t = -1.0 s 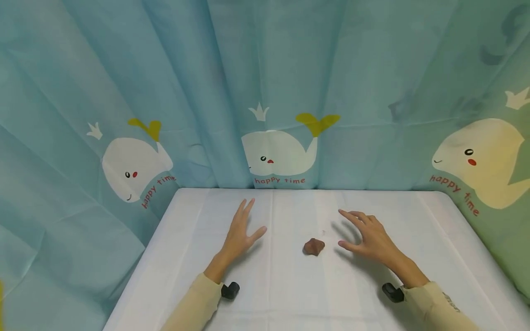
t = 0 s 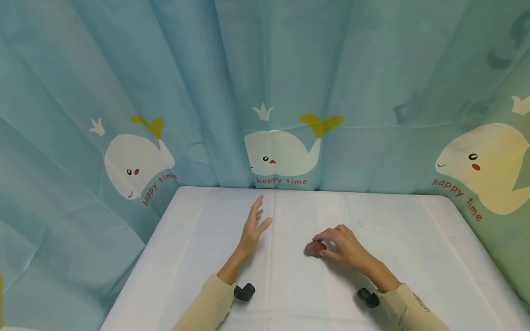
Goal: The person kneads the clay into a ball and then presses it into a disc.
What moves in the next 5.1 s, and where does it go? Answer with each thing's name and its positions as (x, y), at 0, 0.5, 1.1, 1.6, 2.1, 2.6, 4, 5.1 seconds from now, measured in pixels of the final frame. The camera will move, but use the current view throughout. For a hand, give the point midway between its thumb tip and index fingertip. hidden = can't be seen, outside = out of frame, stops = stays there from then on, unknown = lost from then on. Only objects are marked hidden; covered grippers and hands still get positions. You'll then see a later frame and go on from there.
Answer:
brown clay lump: (315, 249) (310, 243) (304, 236) (309, 239) stops
left hand: (265, 207) (276, 203) (298, 202) (298, 203) (298, 201) (305, 202) (299, 192) (296, 194)
right hand: (317, 248) (313, 244) (305, 237) (311, 214) (320, 203) stops

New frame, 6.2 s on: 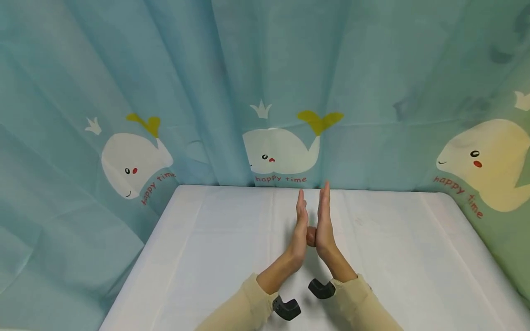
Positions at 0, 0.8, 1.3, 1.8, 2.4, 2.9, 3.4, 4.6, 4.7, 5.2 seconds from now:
right hand: (327, 191) (320, 204) (330, 194) (314, 199) (328, 194) (323, 197) (322, 204) (319, 204) (325, 196) (320, 206)

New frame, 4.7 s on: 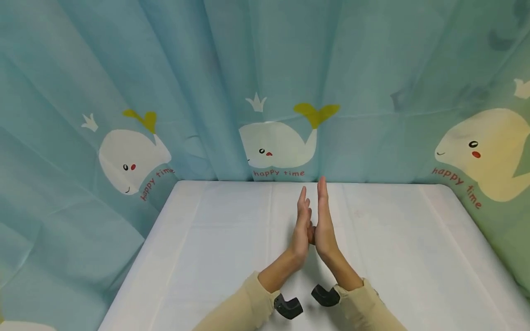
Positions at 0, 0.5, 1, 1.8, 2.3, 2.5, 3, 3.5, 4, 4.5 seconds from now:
right hand: (321, 190) (316, 199) unknown

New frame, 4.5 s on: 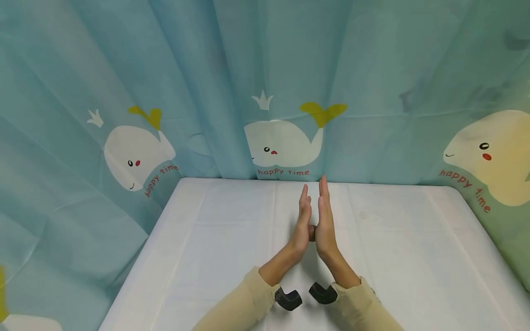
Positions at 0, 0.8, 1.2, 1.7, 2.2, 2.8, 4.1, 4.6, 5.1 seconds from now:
right hand: (322, 188) (332, 178) (323, 192) (324, 184) (327, 193) (322, 198) (322, 199) (322, 202) (325, 198)

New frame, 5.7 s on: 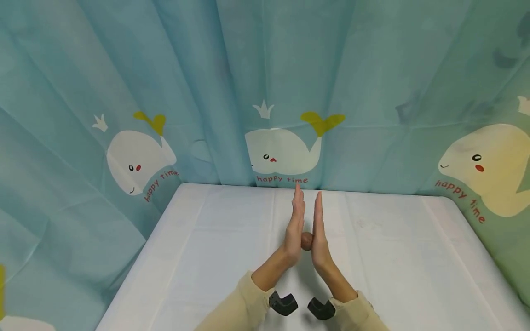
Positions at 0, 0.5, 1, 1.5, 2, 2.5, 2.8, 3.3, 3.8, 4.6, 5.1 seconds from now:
left hand: (298, 193) (305, 199) (306, 204) (299, 197) (296, 196) (300, 197) (306, 204) (304, 201) (302, 197) (307, 201) (301, 196)
right hand: (322, 202) (327, 197) (327, 197) (319, 205) (317, 207) (319, 208) (329, 199) (324, 201) (318, 204) (327, 190) (317, 199)

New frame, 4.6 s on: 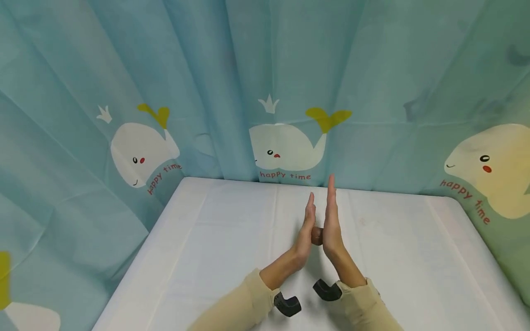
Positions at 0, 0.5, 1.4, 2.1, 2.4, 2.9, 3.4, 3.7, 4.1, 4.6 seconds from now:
brown clay lump: (317, 235) (311, 237) (303, 243) (314, 237) (309, 238) (311, 233) (317, 230) (307, 232) (308, 235) (314, 231)
left hand: (310, 198) (304, 193) (301, 193) (309, 195) (303, 191) (303, 188) (307, 192) (301, 185) (302, 187) (302, 192)
right hand: (331, 188) (321, 196) (316, 204) (333, 194) (326, 201) (327, 193) (333, 187) (324, 196) (324, 198) (327, 186)

